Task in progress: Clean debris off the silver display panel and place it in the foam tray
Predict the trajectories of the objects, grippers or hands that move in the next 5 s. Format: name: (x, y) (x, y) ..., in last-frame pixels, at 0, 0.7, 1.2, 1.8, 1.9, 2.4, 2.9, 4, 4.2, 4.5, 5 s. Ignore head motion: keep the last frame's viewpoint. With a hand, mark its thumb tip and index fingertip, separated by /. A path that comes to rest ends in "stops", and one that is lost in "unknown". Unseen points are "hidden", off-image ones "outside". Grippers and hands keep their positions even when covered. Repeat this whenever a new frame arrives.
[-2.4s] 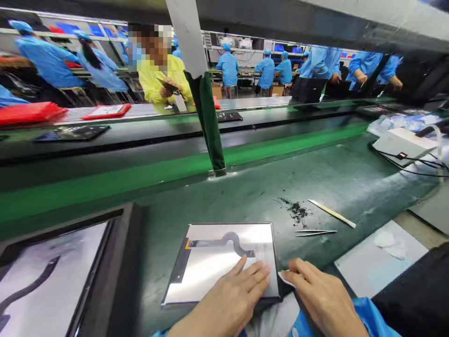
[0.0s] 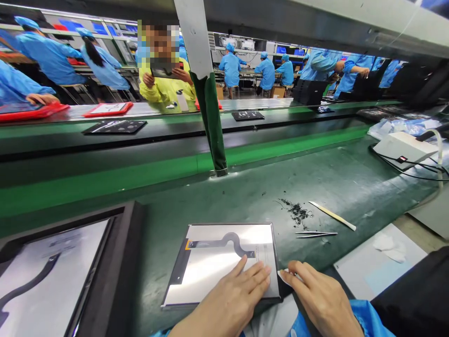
silver display panel with flex cable: (223, 264) (223, 264) (223, 264) (223, 264) (223, 264) (223, 264) (223, 267) (235, 283) (236, 283) (237, 281) (232, 287)
small white wiping cloth: (285, 277) (285, 277) (288, 277) (287, 278) (285, 276) (322, 249) (342, 198) (342, 203) stops
metal tweezers: (316, 234) (316, 234) (316, 234) (316, 234) (316, 234) (316, 234) (316, 234) (329, 300) (312, 324) (309, 318) (308, 321)
left hand: (245, 295)/(273, 280) (248, 293)/(274, 279) (243, 294)/(272, 278) (242, 295)/(272, 278) (241, 294)/(272, 277) (245, 291)/(272, 275) (245, 290)/(273, 276) outside/(244, 324) outside/(250, 325) outside/(247, 320) outside/(252, 317)
right hand: (300, 283)/(282, 275) (300, 282)/(283, 275) (304, 276)/(285, 273) (301, 279)/(284, 275) (301, 278)/(283, 273) (322, 249)/(309, 240) (341, 198)/(337, 193) (330, 303)/(318, 283) (313, 331)/(305, 317) (309, 325)/(301, 320) (307, 324)/(301, 323)

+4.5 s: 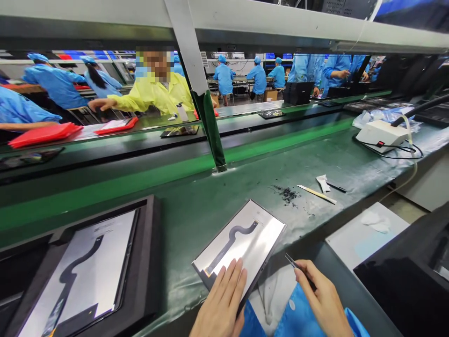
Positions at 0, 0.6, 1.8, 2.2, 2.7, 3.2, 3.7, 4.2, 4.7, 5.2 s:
left hand: (235, 299)/(248, 271) (244, 294)/(251, 265) (271, 263)/(271, 246) (271, 262)/(271, 246) (270, 262)/(271, 247) (260, 264)/(270, 249) (282, 267)/(292, 268) (285, 260)/(290, 269) (285, 259)/(290, 261) (291, 282)/(289, 298)
right hand: (296, 271)/(292, 271) (294, 269)/(291, 272) (292, 265)/(290, 272) (292, 266)/(290, 272) (294, 264)/(294, 276) (286, 264)/(291, 282) (290, 267)/(295, 282) (290, 263)/(296, 289) (292, 264)/(288, 283) (293, 265)/(290, 281)

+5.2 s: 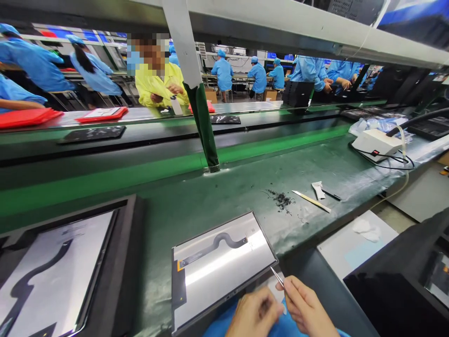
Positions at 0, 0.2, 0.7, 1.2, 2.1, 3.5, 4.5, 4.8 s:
metal tweezers: (280, 279) (279, 276) (280, 276) (288, 275) (304, 257) (313, 236) (281, 272) (284, 276)
left hand: (281, 296)/(278, 313) (268, 290)/(268, 279) (262, 271)/(267, 255) (262, 271)/(267, 254) (262, 270)/(268, 254) (263, 272)/(269, 254) (268, 253)/(270, 262) (265, 261)/(270, 269)
right hand: (285, 279)/(280, 294) (282, 280)/(280, 295) (287, 276)/(278, 291) (292, 272)/(282, 286) (312, 255)/(299, 269) (316, 231)/(307, 241) (283, 269)/(287, 284) (284, 266)/(279, 282)

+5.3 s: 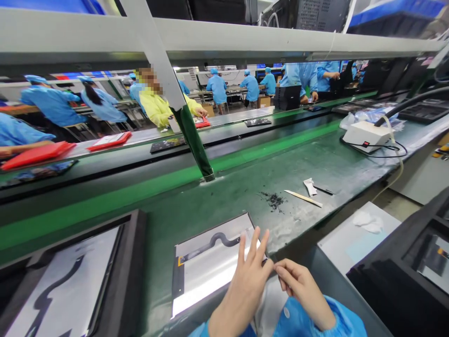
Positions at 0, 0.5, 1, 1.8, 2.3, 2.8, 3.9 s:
metal tweezers: (276, 268) (274, 268) (275, 265) (274, 259) (272, 256) (276, 243) (288, 257)
left hand: (261, 260)/(266, 266) (258, 257)/(261, 235) (258, 257)/(256, 234) (258, 257)/(256, 233) (258, 257)/(256, 234) (258, 258)/(259, 233) (265, 211)/(272, 204)
right hand: (275, 264)/(275, 278) (274, 264)/(274, 278) (275, 261)/(276, 277) (272, 253)/(276, 270) (272, 247)/(275, 263) (277, 240)/(278, 254) (290, 261)/(287, 267)

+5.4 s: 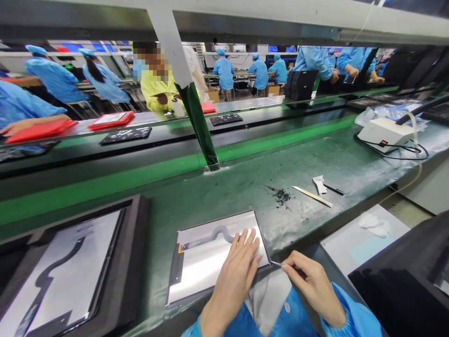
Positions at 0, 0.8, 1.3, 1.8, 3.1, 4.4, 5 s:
metal tweezers: (281, 266) (283, 269) (281, 269) (280, 269) (277, 266) (274, 217) (279, 224)
left hand: (258, 256)/(262, 237) (258, 255)/(262, 237) (257, 255)/(262, 238) (251, 261)/(274, 262) (255, 260)/(259, 235) (253, 260)/(259, 236) (256, 245)/(261, 228)
right hand: (283, 263)/(284, 276) (286, 272)/(282, 273) (282, 267)/(285, 281) (278, 262)/(284, 277) (276, 264)/(284, 278) (272, 212)/(277, 225) (277, 225)/(281, 233)

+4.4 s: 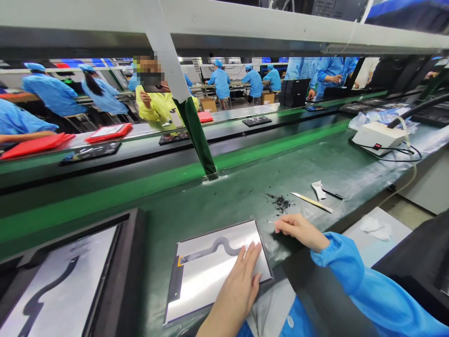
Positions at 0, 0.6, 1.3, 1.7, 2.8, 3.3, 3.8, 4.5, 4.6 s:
metal tweezers: (275, 226) (280, 233) (308, 242) (300, 255) (276, 274) stops
left hand: (256, 273)/(260, 247) (258, 256)/(262, 239) (275, 215)/(278, 220) (267, 220)/(270, 212) (247, 291)/(262, 248) stops
right hand: (273, 221)/(278, 234) (278, 234)/(283, 243) (306, 245)/(305, 250) (301, 257)/(297, 258) (281, 275)/(276, 279) (281, 275)/(275, 278) (278, 271)/(279, 283) (277, 273)/(281, 285) (278, 274)/(282, 287)

